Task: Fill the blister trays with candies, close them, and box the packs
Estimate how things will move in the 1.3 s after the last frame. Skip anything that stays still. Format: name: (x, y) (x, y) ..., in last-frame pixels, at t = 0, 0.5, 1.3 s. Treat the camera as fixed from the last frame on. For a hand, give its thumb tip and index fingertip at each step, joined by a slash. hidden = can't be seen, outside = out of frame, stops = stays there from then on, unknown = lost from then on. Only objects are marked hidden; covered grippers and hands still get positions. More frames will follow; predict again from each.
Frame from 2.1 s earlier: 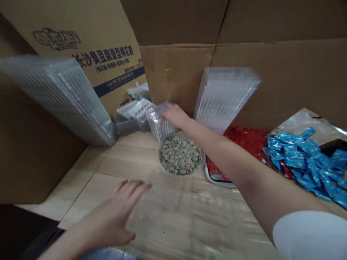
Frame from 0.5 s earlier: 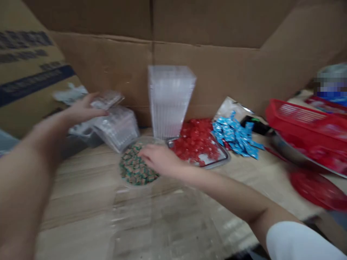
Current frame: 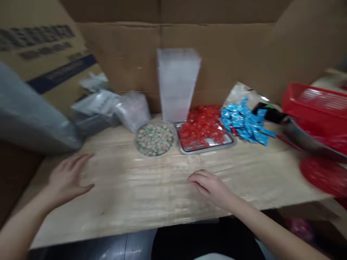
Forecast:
clear blister tray: (131, 101) (131, 101) (119, 79)
left hand: (93, 179)/(92, 151) (112, 132)/(106, 117) (120, 100)/(105, 71)
right hand: (194, 182)/(186, 182) (166, 170)/(161, 173) (143, 138)/(141, 140)

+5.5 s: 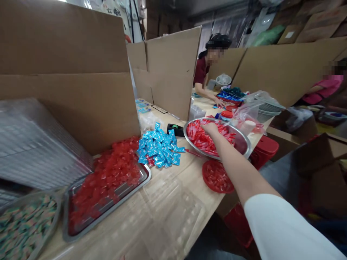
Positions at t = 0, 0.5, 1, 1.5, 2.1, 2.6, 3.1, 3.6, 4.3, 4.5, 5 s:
bunch of red candy tubes: hidden hidden (208, 116) (142, 201) (155, 221) (147, 200) (164, 182) outside outside (123, 228) (70, 252)
red candy tube: hidden hidden hidden hidden hidden (200, 196) (198, 228) (181, 220) (185, 229) (190, 222) (190, 222)

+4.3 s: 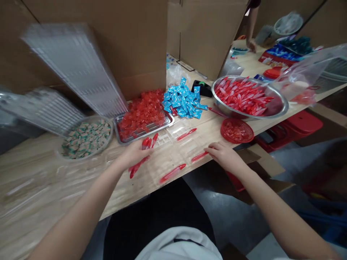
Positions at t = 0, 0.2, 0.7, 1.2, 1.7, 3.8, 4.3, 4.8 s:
bunch of red candy tubes: (145, 150) (158, 142) (130, 141) (120, 157) (60, 206) hidden hidden hidden
red candy tube: hidden hidden hidden hidden (129, 181) (143, 192) stops
left hand: (155, 150)/(151, 148) (156, 147)/(156, 144) (137, 146)/(135, 146) (121, 163)/(121, 156) (80, 196)/(86, 188) unknown
right hand: (211, 152)/(205, 150) (210, 153)/(205, 152) (184, 154)/(180, 153) (147, 165)/(142, 166) (110, 188)/(112, 184) (241, 90)/(240, 89) unknown

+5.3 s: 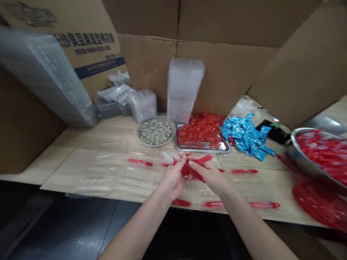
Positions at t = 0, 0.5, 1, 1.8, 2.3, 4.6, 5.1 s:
bunch of red candy tubes: (188, 165) (92, 195) (53, 202) hidden hidden hidden hidden
red candy tube: hidden (148, 154) (109, 154) stops
red candy tube: hidden hidden hidden (102, 168) (119, 170) hidden hidden
left hand: (188, 155)/(190, 153) (96, 181)/(98, 172) (53, 191)/(53, 185) (58, 190)/(62, 180) (56, 186)/(42, 174) unknown
right hand: (189, 162)/(183, 159) (135, 156)/(138, 162) (102, 154)/(101, 151) (98, 177)/(103, 181) (118, 180)/(121, 183) outside (314, 141)/(317, 140)

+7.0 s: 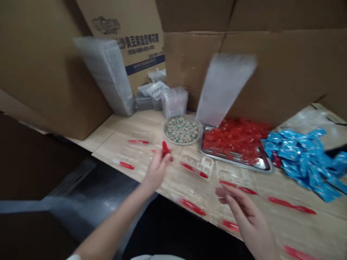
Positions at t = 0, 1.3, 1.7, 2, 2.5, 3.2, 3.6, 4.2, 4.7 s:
red candy tube: (165, 149) (162, 185) stops
bunch of blue candy packets: hidden hidden hidden (317, 165) (325, 184) (260, 206) (267, 221) (250, 213) (216, 190)
blue candy packet: hidden hidden hidden hidden hidden (284, 219) (273, 183) stops
left hand: (165, 152)/(170, 151) (152, 190)/(158, 179) (203, 192)/(220, 187) (224, 203)/(245, 205) (297, 182)/(288, 174) (277, 205)/(263, 199) (288, 227)/(274, 221) (273, 219)/(256, 206) (232, 186)/(221, 177)
right hand: (229, 200)/(224, 188) (231, 208)/(224, 203) (312, 187)/(325, 184) (298, 168)/(317, 165) (319, 181)/(311, 173) (323, 218)/(316, 209) (306, 195)/(301, 190) (305, 227)/(307, 219) (247, 200)/(248, 191)

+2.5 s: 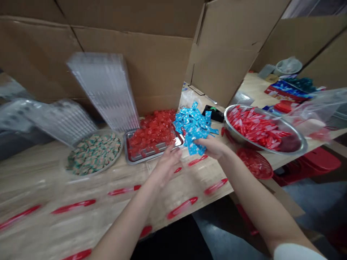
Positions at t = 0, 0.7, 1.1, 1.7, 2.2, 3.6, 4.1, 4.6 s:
bunch of blue candy packets: (195, 142) (173, 186) (180, 194) (166, 201) (137, 205) hidden (85, 189) (81, 204)
blue candy packet: hidden (194, 175) (186, 152) stops
blue candy packet: hidden hidden hidden hidden (179, 181) (168, 193) stops
left hand: (179, 154)/(178, 148) (180, 177)/(176, 176) (189, 187)/(184, 189) (178, 193)/(171, 189) (147, 189)/(141, 184) unknown
right hand: (192, 142)/(189, 138) (200, 164)/(198, 160) (192, 155)/(191, 151) (197, 177)/(198, 169) (168, 186)/(167, 177) (193, 138)/(192, 137) (108, 179)/(109, 179) (86, 198)/(89, 196)

